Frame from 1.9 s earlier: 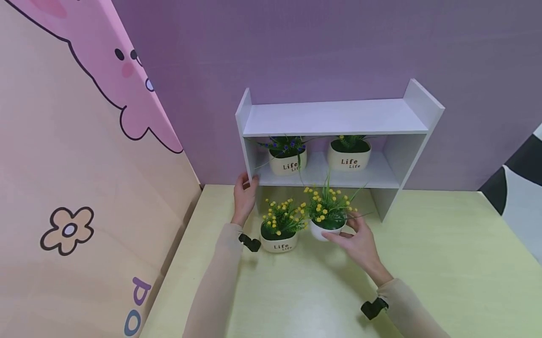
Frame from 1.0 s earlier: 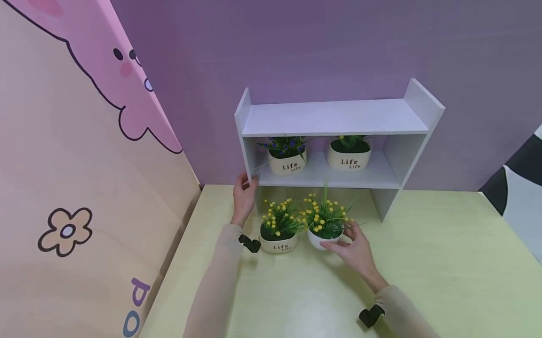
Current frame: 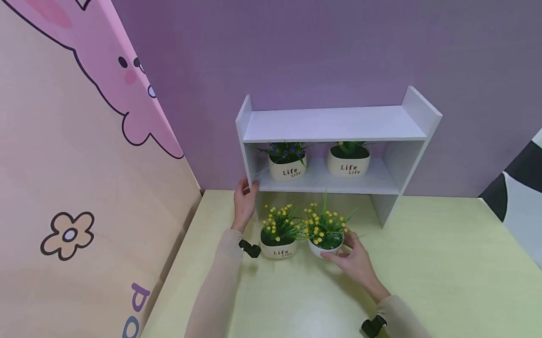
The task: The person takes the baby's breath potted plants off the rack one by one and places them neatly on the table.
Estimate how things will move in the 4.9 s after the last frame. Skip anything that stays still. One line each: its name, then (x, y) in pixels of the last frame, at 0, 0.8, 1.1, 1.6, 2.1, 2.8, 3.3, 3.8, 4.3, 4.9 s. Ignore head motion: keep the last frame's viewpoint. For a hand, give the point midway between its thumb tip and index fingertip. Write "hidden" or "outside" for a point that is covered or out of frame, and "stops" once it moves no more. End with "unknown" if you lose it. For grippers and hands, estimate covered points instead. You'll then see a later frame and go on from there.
right hand: (340, 238) (346, 225) (347, 221) (346, 212) (345, 202) (342, 186) (334, 175) (325, 166) (317, 160) (310, 161)

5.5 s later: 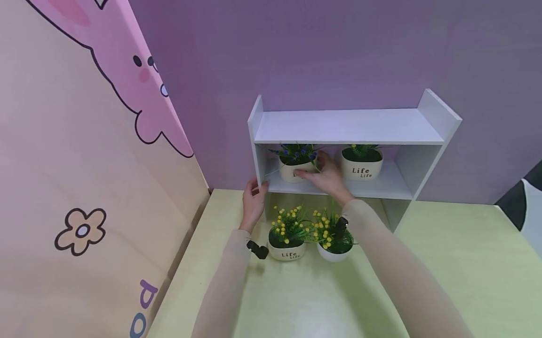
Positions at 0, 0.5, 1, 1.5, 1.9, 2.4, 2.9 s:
purple flower plant in oval cream Life pot: (298, 162) (298, 163) (299, 163) (301, 165) (303, 168) (305, 172) (308, 175)
right hand: (317, 160) (311, 157) (313, 158) (315, 161) (318, 166) (317, 174) (322, 177)

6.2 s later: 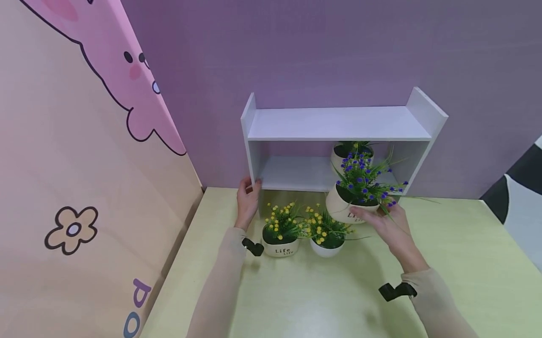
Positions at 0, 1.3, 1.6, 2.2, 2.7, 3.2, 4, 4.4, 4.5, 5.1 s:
purple flower plant in oval cream Life pot: (358, 192) (382, 210) (386, 214) (386, 222) (384, 230) (380, 235) (375, 238) stops
right hand: (373, 206) (395, 223) (397, 227) (396, 233) (392, 237) (394, 239) (386, 238) (386, 238) (386, 238) (392, 235)

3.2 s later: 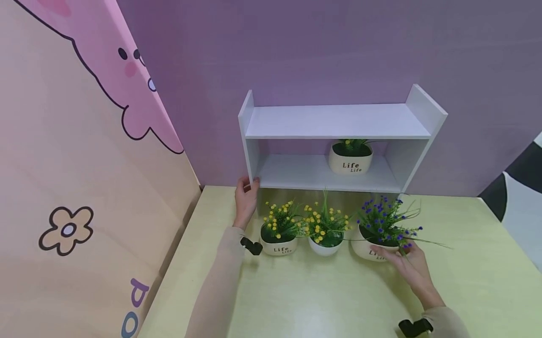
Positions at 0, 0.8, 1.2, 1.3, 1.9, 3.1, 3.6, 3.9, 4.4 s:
right hand: (392, 237) (384, 236) (385, 236) (385, 236) (391, 233) (398, 196) (391, 184) (389, 176) (385, 162)

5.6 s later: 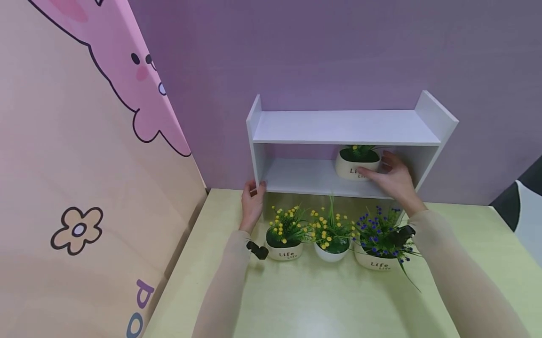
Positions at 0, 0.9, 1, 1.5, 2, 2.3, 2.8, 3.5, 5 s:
yellow flower plant in oval cream Life pot: (358, 161) (359, 162) (359, 162) (359, 163) (357, 165) (356, 166) (352, 170) (352, 176) (362, 189)
right hand: (377, 160) (371, 156) (371, 156) (371, 158) (368, 162) (369, 163) (367, 168) (368, 176) (375, 196)

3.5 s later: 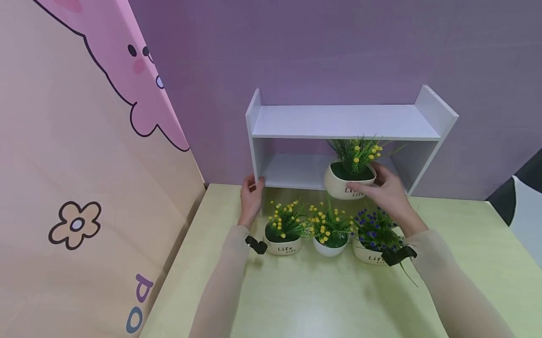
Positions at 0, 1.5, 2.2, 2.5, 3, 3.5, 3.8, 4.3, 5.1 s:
yellow flower plant in oval cream Life pot: (351, 171) (361, 184) (388, 177) (398, 176) (411, 179) (419, 183) (427, 186) (442, 193) (454, 207)
right hand: (367, 171) (374, 191) (398, 185) (408, 185) (420, 187) (427, 193) (434, 197) (450, 209) (465, 213)

